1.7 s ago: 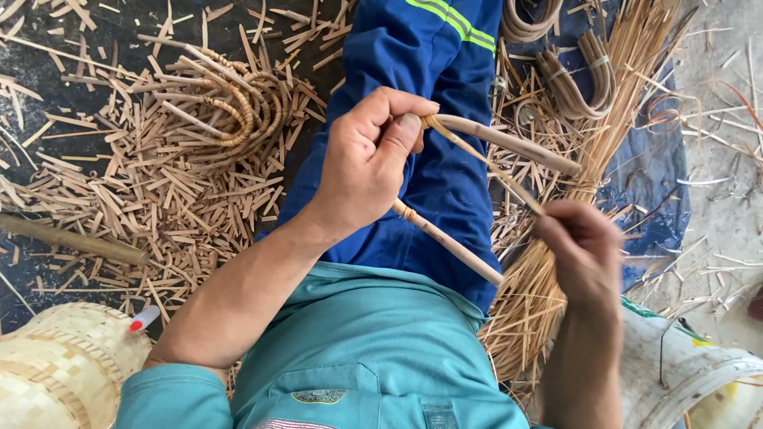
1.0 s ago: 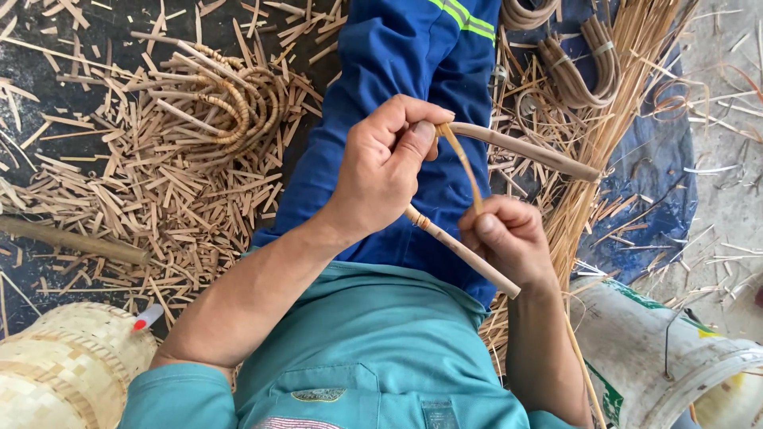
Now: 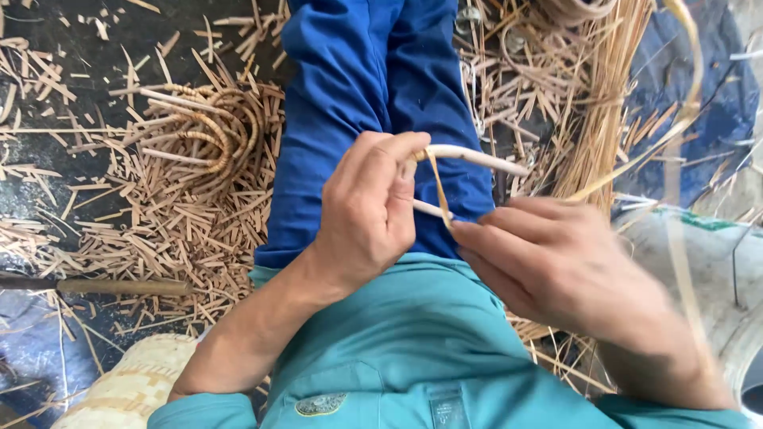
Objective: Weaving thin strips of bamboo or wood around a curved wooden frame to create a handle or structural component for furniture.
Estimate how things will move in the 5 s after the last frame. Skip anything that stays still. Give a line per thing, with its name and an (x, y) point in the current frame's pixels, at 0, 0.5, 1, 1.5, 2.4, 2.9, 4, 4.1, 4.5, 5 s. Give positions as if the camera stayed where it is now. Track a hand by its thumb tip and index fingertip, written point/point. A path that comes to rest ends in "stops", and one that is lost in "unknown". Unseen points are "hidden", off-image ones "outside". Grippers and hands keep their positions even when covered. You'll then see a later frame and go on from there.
U-shaped wooden handle frame: (436, 151) (450, 170) (431, 168) (388, 125) (422, 92) (424, 114) (438, 127) (444, 131) (456, 157) (434, 146)
thin bamboo binding strip: (584, 193) (449, 194) (547, 243) (431, 187) (517, 214) (471, 143) (478, 195) (481, 199) (462, 153) (441, 183)
left hand: (411, 164)/(423, 142) (424, 190)/(436, 171) (415, 187)/(423, 167) (360, 137)/(371, 118) (395, 113)/(406, 87) (402, 137)/(411, 111) (411, 134)/(424, 121) (412, 135)/(428, 123) (432, 156)/(451, 150) (407, 147)/(419, 135)
right hand: (467, 259)/(461, 236) (456, 212)/(432, 186) (445, 200)/(435, 199) (437, 205)/(431, 194) (509, 257)/(539, 156) (467, 161)/(462, 158) (499, 208)/(480, 206) (495, 212)/(479, 209) (474, 145)/(470, 159) (455, 215)/(456, 202)

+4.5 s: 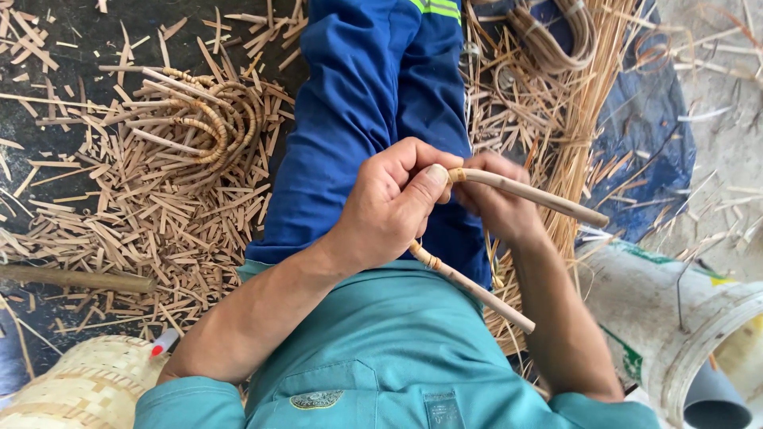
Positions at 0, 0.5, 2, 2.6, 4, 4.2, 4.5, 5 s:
U-shaped wooden handle frame: (463, 175) (441, 164) (470, 125) (444, 137) (447, 175) (447, 183) (443, 181) (368, 110)
thin bamboo binding strip: (457, 176) (444, 199) (575, 90) (445, 203) (453, 140) (459, 130) (510, 137) (552, 149)
left hand: (441, 172)/(457, 168) (417, 163)/(428, 153) (451, 145)/(463, 122) (428, 149)/(435, 128) (430, 176)/(444, 166) (431, 182)/(437, 177) (432, 185)/(443, 179) (357, 116)/(368, 99)
right hand: (469, 170)/(463, 182) (455, 229)/(457, 217) (636, 306)/(658, 221) (449, 221)/(446, 212) (442, 166)/(446, 171) (468, 120)/(483, 112) (495, 169)/(510, 153) outside/(753, 228)

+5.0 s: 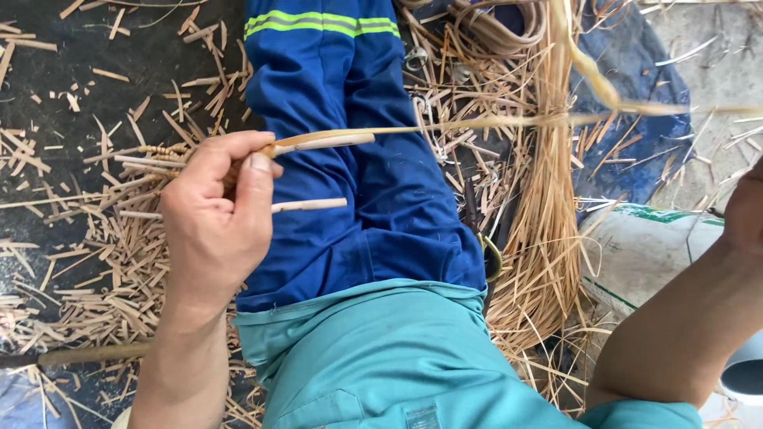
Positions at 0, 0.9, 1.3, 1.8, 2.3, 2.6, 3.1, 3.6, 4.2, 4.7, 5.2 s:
U-shaped wooden handle frame: (277, 149) (377, 168) (358, 160) (359, 156) (344, 146) (342, 148) (341, 147) (341, 148) (351, 157) (340, 146) (303, 141)
thin bamboo binding strip: (525, 120) (411, 190) (409, 205) (467, 182) (442, 189) (431, 155) (476, 154) (473, 115) (461, 158) (503, 232) (518, 110)
left hand: (266, 157)/(274, 138) (364, 191)/(369, 159) (338, 180)/(344, 148) (343, 178)/(345, 152) (330, 168)/(332, 141) (330, 171)/(330, 145) (325, 168)/(326, 145) (331, 171)/(331, 144) (340, 178)/(340, 153) (325, 166)/(330, 146) (293, 148)/(294, 139)
right hand: outside/(751, 154) (422, 197)/(423, 176) (417, 224)/(414, 201) (492, 149)/(483, 152) (449, 260)/(446, 230) (434, 182)/(421, 160) (542, 136)/(538, 123) (460, 174)/(488, 134) (477, 143)/(477, 139) (699, 114)/(655, 124) outside/(756, 234)

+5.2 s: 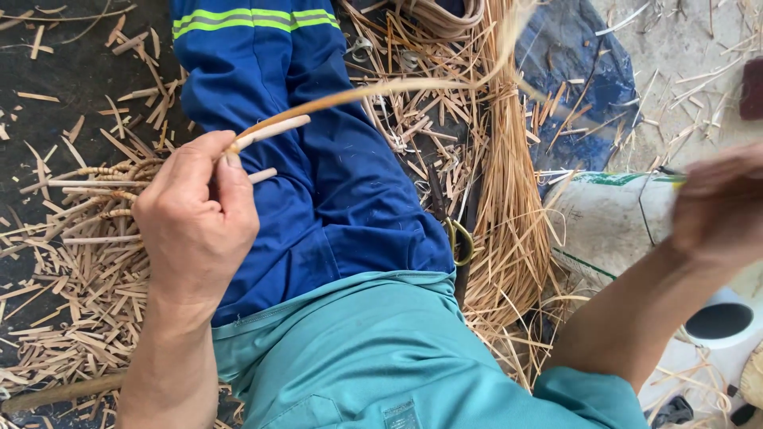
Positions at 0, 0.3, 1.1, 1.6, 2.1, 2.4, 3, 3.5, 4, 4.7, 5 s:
U-shaped wooden handle frame: (241, 143) (249, 148) (264, 166) (312, 209) (297, 190) (312, 208) (310, 211) (303, 214) (314, 224) stops
thin bamboo binding strip: (465, 85) (398, 131) (330, 200) (345, 210) (315, 200) (318, 188) (359, 235) (336, 244) (334, 249) (298, 215) (310, 223)
left hand: (231, 152)/(230, 141) (233, 161)/(232, 142) (248, 187)/(243, 167) (314, 219)/(306, 196) (283, 201)/(289, 186) (298, 215)/(304, 201) (293, 217)/(304, 207) (286, 219)/(299, 210) (296, 228)/(308, 221) (297, 240)/(306, 233) (307, 230)/(321, 219)
right hand: (744, 201)/(699, 181) (396, 183)/(386, 163) (351, 285)/(336, 240) (353, 204)/(337, 211) (322, 209)/(318, 197) (332, 178)/(338, 166) (369, 235)/(373, 258) (340, 251)/(331, 253) (341, 258)/(336, 267) (305, 215)/(300, 203) (317, 222)/(315, 210)

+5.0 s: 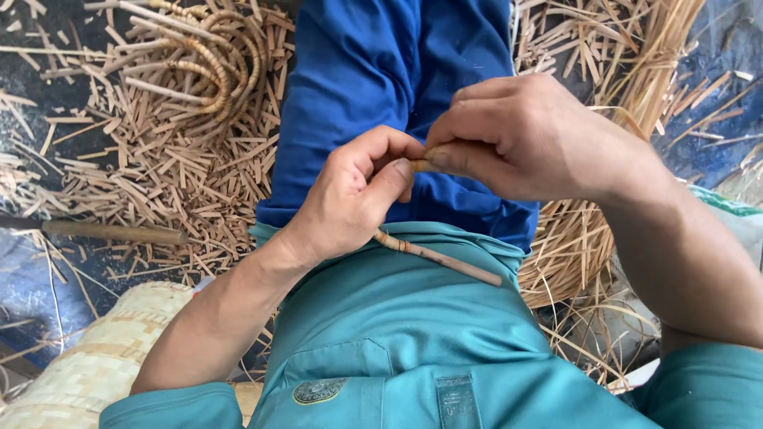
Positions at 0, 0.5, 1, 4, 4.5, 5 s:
U-shaped wooden handle frame: (417, 166) (405, 66) (390, 35) (416, 90) (413, 115) (408, 117)
thin bamboo binding strip: (427, 162) (527, 136) (521, 221) hidden (641, 152) (553, 152)
left hand: (411, 166)/(428, 158) (391, 71)/(403, 61) (372, 41)/(385, 30) (450, 104)/(464, 85) (446, 122)/(458, 104) (443, 123)/(455, 105)
right hand: (436, 164)/(438, 148) (562, 141)/(553, 128) (627, 89)/(568, 102) unknown

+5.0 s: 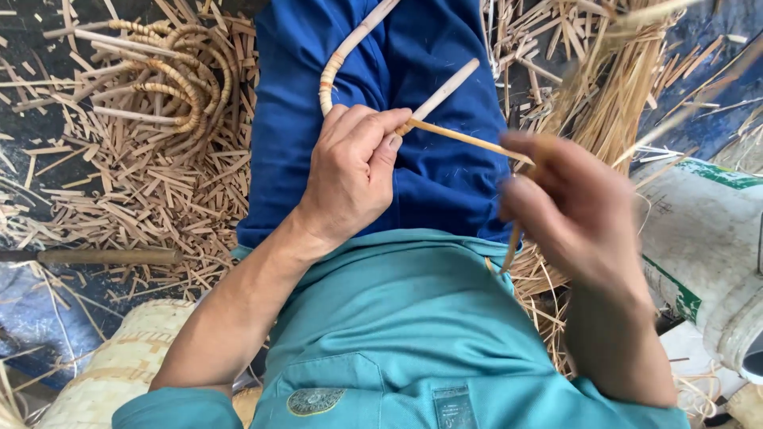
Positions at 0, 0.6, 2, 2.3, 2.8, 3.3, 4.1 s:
U-shaped wooden handle frame: (358, 131) (357, 131) (365, 129) (367, 128) (355, 127) (340, 140) (342, 137)
thin bamboo binding strip: (519, 156) (547, 119) (481, 73) (484, 67) (472, 81) (461, 98) (471, 88)
left hand: (397, 133)/(408, 112) (400, 136)/(400, 110) (405, 136)/(408, 108) (405, 137)/(409, 109) (403, 148)/(410, 113) (380, 147)/(384, 127) (378, 153)/(384, 131)
right hand: (511, 190)/(509, 169) (591, 60)/(570, 60) (447, 84)/(441, 99) (443, 85)/(436, 103) (405, 178)/(408, 162) (388, 180)/(377, 154) (395, 191)/(386, 169)

